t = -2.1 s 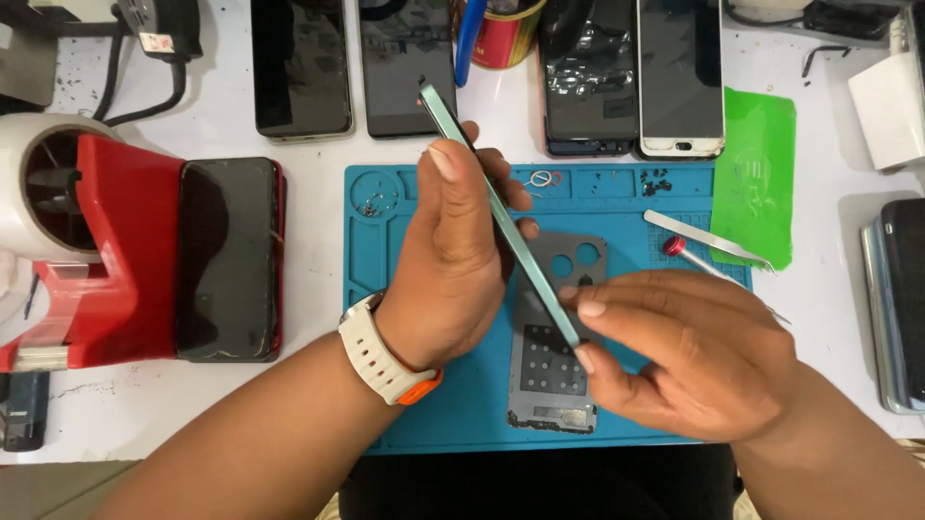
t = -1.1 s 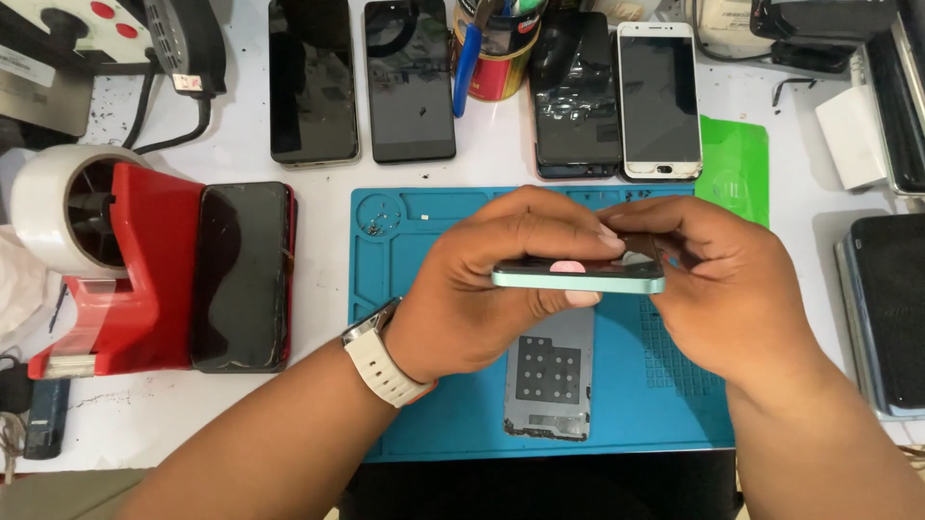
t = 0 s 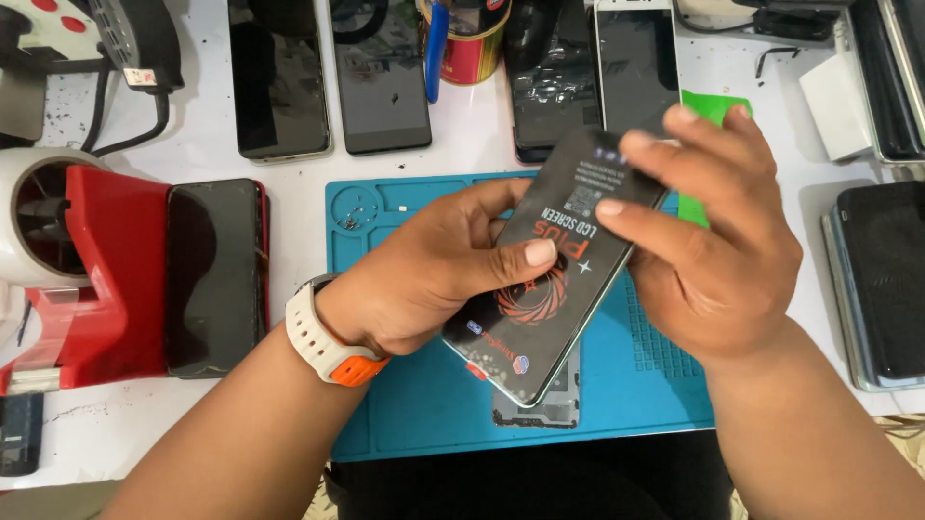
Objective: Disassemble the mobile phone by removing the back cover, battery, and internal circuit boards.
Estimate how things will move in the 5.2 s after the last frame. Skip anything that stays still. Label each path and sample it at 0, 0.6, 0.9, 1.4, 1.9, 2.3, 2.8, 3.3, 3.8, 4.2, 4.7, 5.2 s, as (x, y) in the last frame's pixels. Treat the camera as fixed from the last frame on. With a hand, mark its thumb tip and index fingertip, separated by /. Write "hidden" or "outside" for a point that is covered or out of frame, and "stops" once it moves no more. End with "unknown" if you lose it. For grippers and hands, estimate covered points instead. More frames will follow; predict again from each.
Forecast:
smartphone body with screen and battery: (554, 263) (526, 182) (520, 179) (533, 192) (557, 218) (553, 248) (537, 260) (534, 304) (541, 137) (523, 165) (472, 172) (481, 189)
mint green phone midframe: (585, 315) (573, 185) (572, 183) (584, 213) (594, 242) (591, 276) (575, 292) (563, 353) (526, 199) (495, 221) (501, 143) (528, 179)
left hand: (549, 249)/(575, 214) (523, 193)/(522, 151) (522, 189)/(515, 138) (533, 200)/(530, 158) (549, 224)/(555, 161) (545, 250)/(530, 121) (543, 256)/(542, 133) (543, 260)/(587, 188) (377, 90)/(507, 102) (450, 130)/(493, 126) (421, 144)/(432, 149) (464, 148)/(471, 133)
right hand: (650, 204)/(607, 212) (571, 290)/(565, 215) (567, 280)/(561, 216) (577, 272)/(570, 183) (606, 234)/(644, 125) (634, 203)/(624, 162) (645, 195)/(626, 177) (677, 265)/(597, 170) (659, 222)/(663, 95) (634, 207)/(627, 147) (588, 243)/(579, 220) (568, 290)/(545, 224)

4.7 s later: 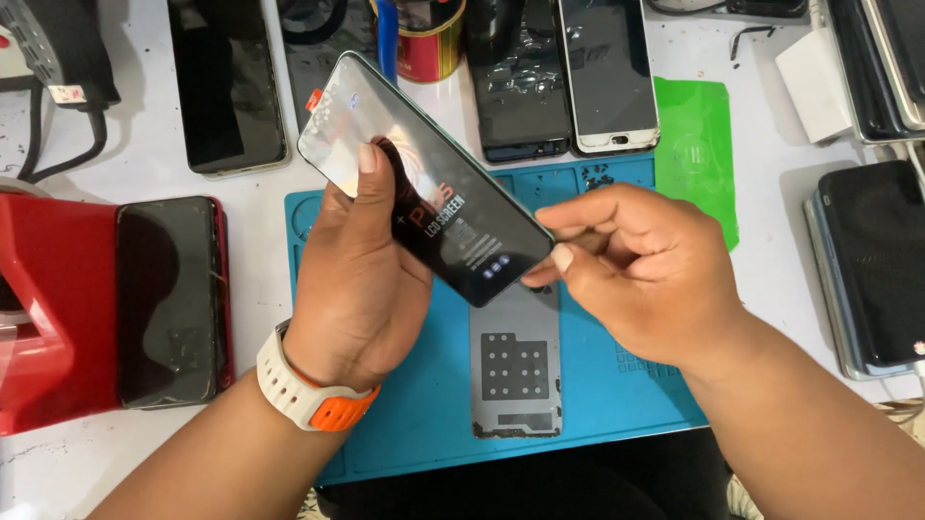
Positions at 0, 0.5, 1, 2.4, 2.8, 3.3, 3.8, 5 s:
smartphone body with screen and battery: (426, 179) (437, 198) (494, 259) (493, 341) (489, 288) (493, 308) (489, 335) (484, 226)
mint green phone midframe: (455, 147) (486, 184) hidden hidden hidden hidden hidden (479, 217)
left hand: (364, 154)/(385, 156) (406, 158)/(421, 138) (497, 209)/(505, 186) (551, 299)/(556, 267) (502, 348)/(531, 201) (510, 377)/(556, 237) (510, 405)/(565, 264) (411, 184)/(536, 207)
right hand: (555, 248)/(545, 224) (539, 297)/(511, 229) (545, 292)/(519, 200) (608, 269)/(539, 220) (621, 282)/(548, 199) (600, 259)/(565, 240) (623, 279)/(585, 264) (486, 364)/(505, 325)

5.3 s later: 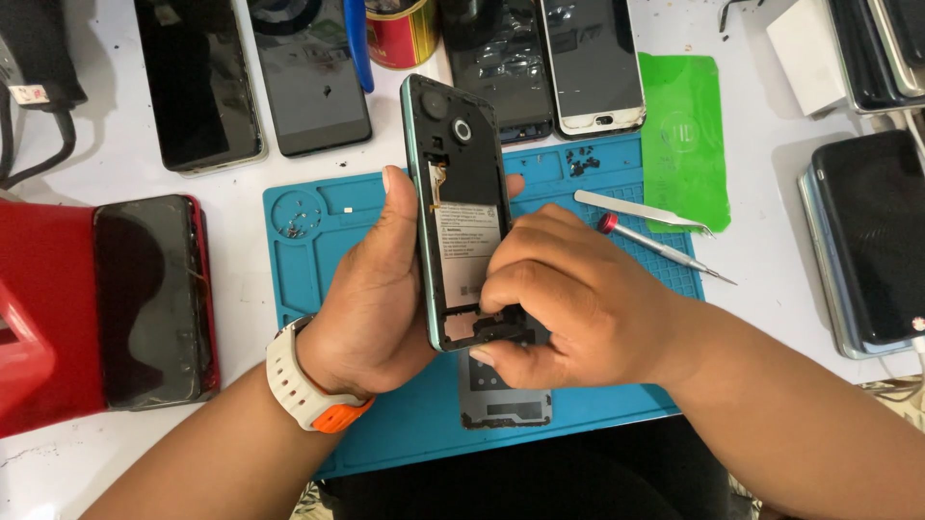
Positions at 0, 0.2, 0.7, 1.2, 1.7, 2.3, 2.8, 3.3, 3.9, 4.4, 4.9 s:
smartphone body with screen and battery: (461, 214) (450, 208) (458, 226) (474, 234) (512, 262) (505, 258) (505, 255) (506, 262) (525, 305) (497, 311) (360, 164)
mint green phone midframe: (457, 208) (448, 203) (464, 202) (476, 216) (485, 221) (446, 228) (453, 234) (458, 241) (469, 273) (503, 217) (514, 320)
left hand: (389, 174)/(521, 186) (366, 163)/(509, 177) (374, 166)/(513, 182) (401, 169)/(525, 207) (459, 199)/(500, 150) (475, 216)/(523, 166) (487, 233)/(512, 154) (492, 254)/(493, 152) (510, 287)/(551, 224) (424, 300)/(503, 186) (256, 103)/(370, 83)
right hand: (476, 356)/(495, 309) (460, 379)/(485, 294) (484, 358)/(509, 299) (477, 359)/(476, 323) (730, 398)/(618, 272) (616, 160)/(510, 203) (599, 183)/(502, 204) (596, 188)/(512, 207) (590, 165)/(592, 94) (618, 158)/(607, 121) (542, 216)/(513, 204)

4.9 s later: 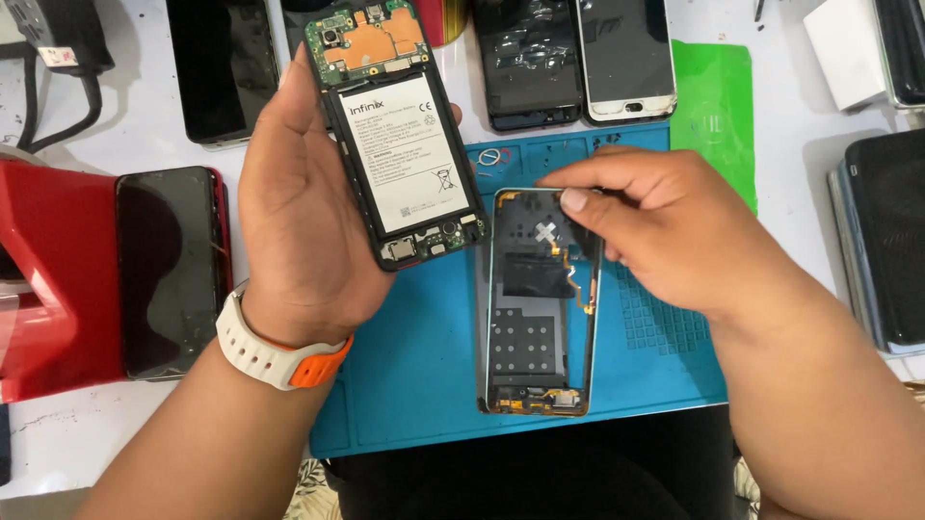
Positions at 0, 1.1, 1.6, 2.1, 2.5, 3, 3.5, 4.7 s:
smartphone body with screen and battery: (396, 133) (458, 161) (475, 163) (492, 224) (509, 242) (509, 253) (508, 254) (513, 264)
mint green phone midframe: (542, 300) (521, 370) stops
curved metal tweezers: hidden (630, 188) (675, 78) (647, 138) (609, 183) (587, 201) (592, 201) (732, 138)
left hand: (297, 64)/(410, 50) (367, 96)/(443, 47) (386, 85)/(480, 60) (386, 127)/(554, 176) (396, 161)/(566, 168) (412, 171)/(566, 181) (407, 170)/(567, 174) (414, 170)/(577, 200)
right hand: (569, 200)/(538, 187) (649, 198)/(651, 202) (695, 100)/(711, 86) (603, 175)/(584, 164) (565, 205)/(562, 206) (551, 222)/(563, 217) (552, 225)/(553, 215) (825, 84)/(676, 152)

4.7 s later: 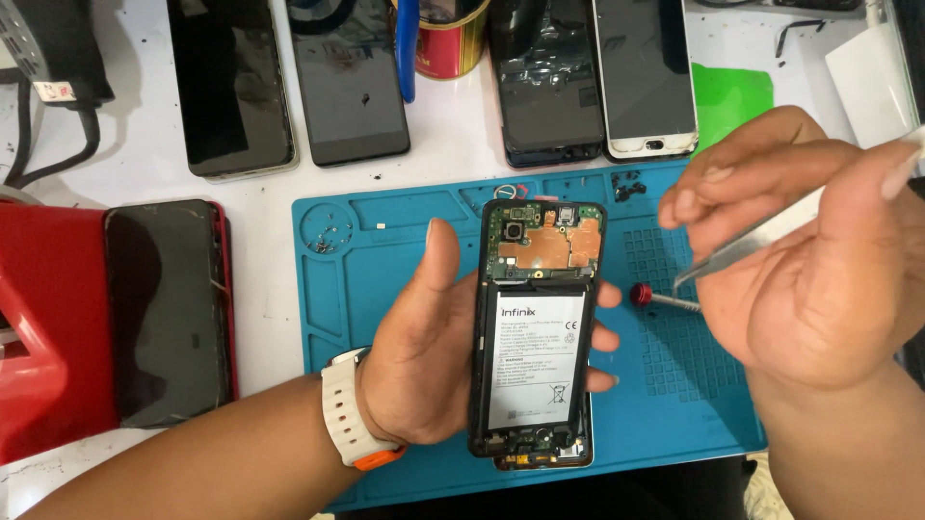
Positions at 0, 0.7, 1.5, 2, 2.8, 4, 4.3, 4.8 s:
smartphone body with screen and battery: (536, 326) (538, 340) (537, 336) (543, 341) (545, 339) (539, 357) stops
curved metal tweezers: (788, 221) (707, 269) (653, 312) (650, 325) (653, 248) (645, 228) (636, 243) (642, 280)
left hand: (433, 228)/(602, 255) (448, 235)/(612, 279) (489, 243)/(599, 267) (509, 250)/(597, 267) (526, 271)/(608, 257) (496, 245)/(616, 281) (491, 241)/(615, 292) (479, 239)/(613, 292)
right hand: (890, 167)/(711, 213) (621, 282)/(640, 252) (579, 297)/(595, 279) (578, 297)/(593, 288) (594, 262)/(595, 236) (600, 246)/(587, 243) (591, 262)/(581, 247) (581, 300)/(582, 270)

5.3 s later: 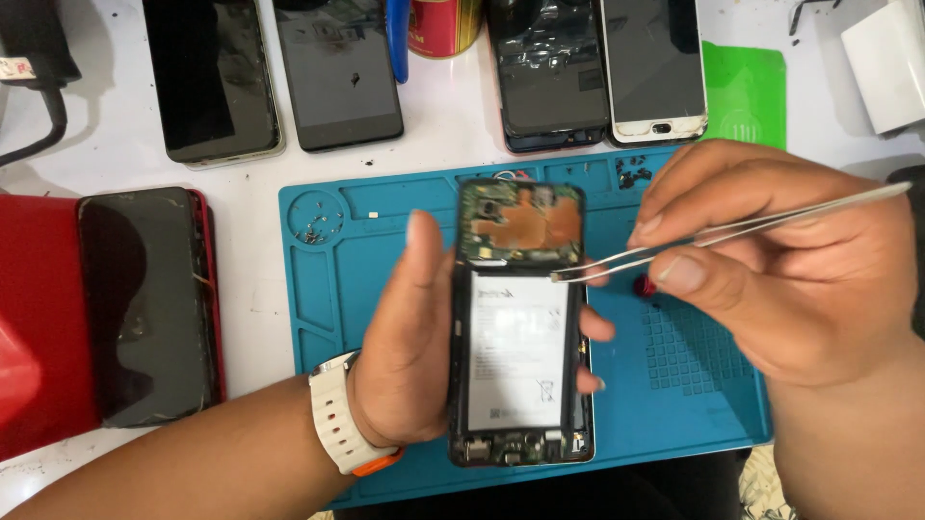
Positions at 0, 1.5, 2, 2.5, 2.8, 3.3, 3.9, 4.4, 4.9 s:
smartphone body with screen and battery: (517, 324) (479, 289) (526, 332) (526, 338) (530, 339) (530, 341) (529, 347) (523, 338) (528, 338)
curved metal tweezers: (730, 231) (716, 203) (744, 207) (746, 204) (743, 204) (749, 192) (753, 206) (742, 242) (748, 211)
left hand: (416, 218)/(588, 246) (376, 202)/(553, 227) (452, 250)/(595, 257) (449, 248)/(603, 256) (454, 251)/(608, 272) (455, 244)/(612, 279) (447, 243)/(617, 279) (463, 244)/(603, 257) (467, 249)/(610, 281)
right hand: (657, 258)/(650, 235) (673, 230)/(663, 222) (676, 217)/(710, 171) (683, 218)/(724, 175) (688, 221)/(731, 174) (683, 218)/(713, 173) (692, 235)/(734, 181) (665, 272)/(690, 228) (672, 216)/(726, 197)

